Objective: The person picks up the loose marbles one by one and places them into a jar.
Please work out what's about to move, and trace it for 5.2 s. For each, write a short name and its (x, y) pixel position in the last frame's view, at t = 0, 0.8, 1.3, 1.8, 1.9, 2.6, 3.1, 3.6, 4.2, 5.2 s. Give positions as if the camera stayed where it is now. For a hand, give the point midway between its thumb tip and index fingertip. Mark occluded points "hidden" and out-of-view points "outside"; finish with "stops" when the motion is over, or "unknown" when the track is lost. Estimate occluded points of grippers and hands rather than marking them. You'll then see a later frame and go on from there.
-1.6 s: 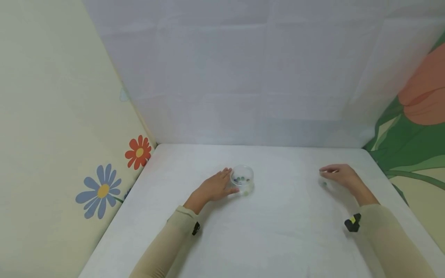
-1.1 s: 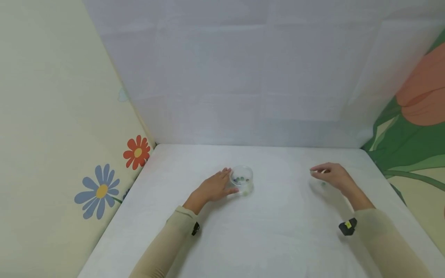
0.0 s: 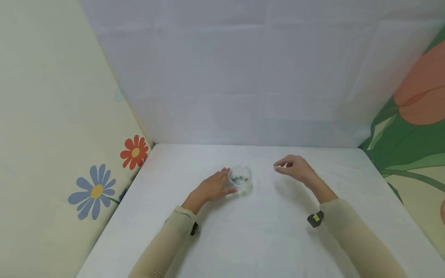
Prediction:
small glass marble: (275, 167) (257, 168) (249, 171) (246, 171) (245, 172) hidden hidden hidden hidden hidden
right hand: (268, 167) (249, 168) (242, 171) (237, 172) (237, 173) (236, 174) (242, 172) (264, 169) (289, 169) (307, 174)

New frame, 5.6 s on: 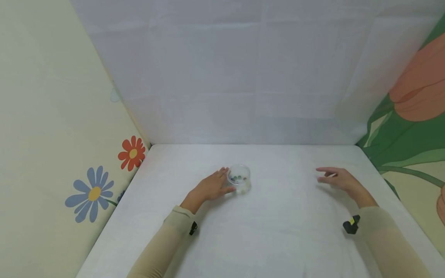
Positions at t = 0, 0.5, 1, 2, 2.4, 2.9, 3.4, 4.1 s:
green glass marble: (320, 181) (320, 181) (319, 180) (319, 180) (314, 177) (303, 172) (293, 169) (273, 166)
right hand: (310, 174) (311, 177) (312, 180) (312, 181) (307, 177) (295, 172) (285, 169) (266, 167)

